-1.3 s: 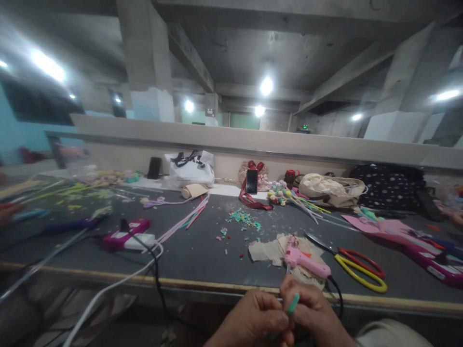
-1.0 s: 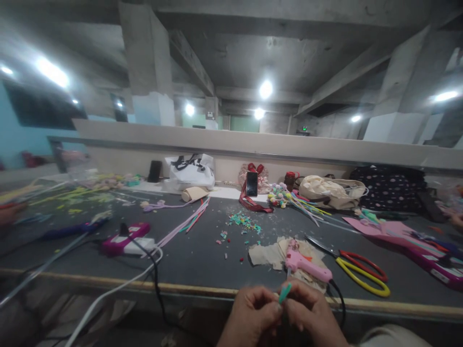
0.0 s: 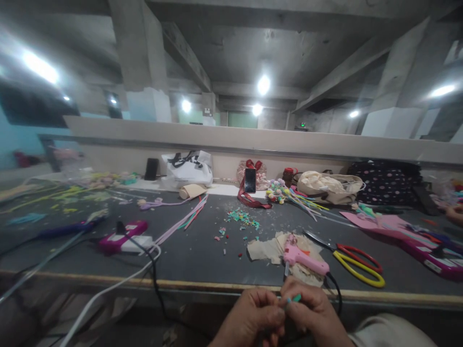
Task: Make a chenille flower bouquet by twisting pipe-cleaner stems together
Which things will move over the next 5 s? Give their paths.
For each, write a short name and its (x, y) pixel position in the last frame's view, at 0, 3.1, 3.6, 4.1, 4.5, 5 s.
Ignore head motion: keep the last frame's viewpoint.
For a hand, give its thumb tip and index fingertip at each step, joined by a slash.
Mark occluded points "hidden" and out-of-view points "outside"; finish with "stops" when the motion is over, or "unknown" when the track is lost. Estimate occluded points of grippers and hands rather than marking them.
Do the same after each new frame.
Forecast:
teal-stemmed chenille flower bouquet: (288, 303) hidden (244, 251) (272, 265) stops

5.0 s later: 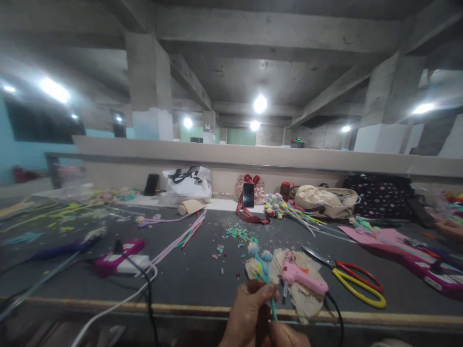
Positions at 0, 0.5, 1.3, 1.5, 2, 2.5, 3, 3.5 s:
teal-stemmed chenille flower bouquet: (268, 284) (281, 290) (280, 304) (279, 306) (274, 302) (272, 303) (271, 310) (265, 306)
left hand: (274, 285)/(273, 296) (285, 310)/(284, 326) (279, 306)/(271, 308) (277, 308)/(271, 311) (262, 294)/(269, 297) (279, 321)/(271, 317) (273, 315)/(265, 319) (266, 306)/(266, 311)

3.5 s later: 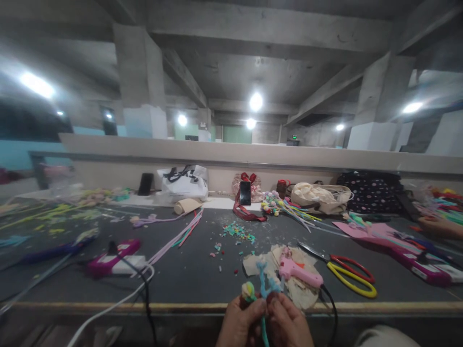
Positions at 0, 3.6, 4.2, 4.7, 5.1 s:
teal-stemmed chenille flower bouquet: (263, 301) (246, 283) (252, 273) (251, 272) (249, 271)
left hand: (264, 301)/(264, 305) (245, 266)/(242, 267) (255, 275)/(253, 277) (252, 278)/(255, 283) (254, 280)/(255, 282)
right hand: (271, 302)/(266, 298) (260, 299)/(252, 314) (253, 289)/(254, 311) (252, 288)/(250, 307) (254, 289)/(249, 304)

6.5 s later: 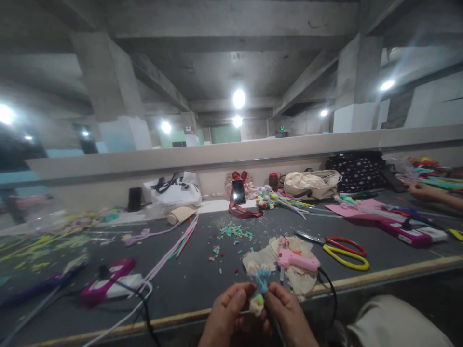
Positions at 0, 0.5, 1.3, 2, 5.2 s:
teal-stemmed chenille flower bouquet: (261, 294) (262, 298) (255, 283) (253, 287) (234, 274)
left hand: (249, 293)/(255, 293) (267, 307)/(266, 300) (263, 297)/(259, 304) (258, 294)/(259, 305) (225, 248)/(224, 250)
right hand: (264, 292)/(262, 304) (262, 302)/(258, 310) (259, 301)/(259, 315) (259, 302)/(259, 319) (264, 295)/(250, 324)

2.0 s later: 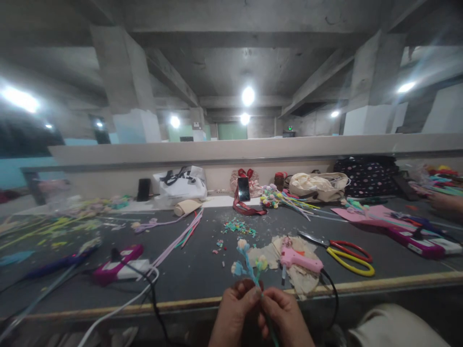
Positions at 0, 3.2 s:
teal-stemmed chenille flower bouquet: (255, 281) (237, 267)
left hand: (260, 288)/(260, 300) (230, 242)/(228, 244)
right hand: (260, 297)/(259, 313) (266, 290)/(251, 317)

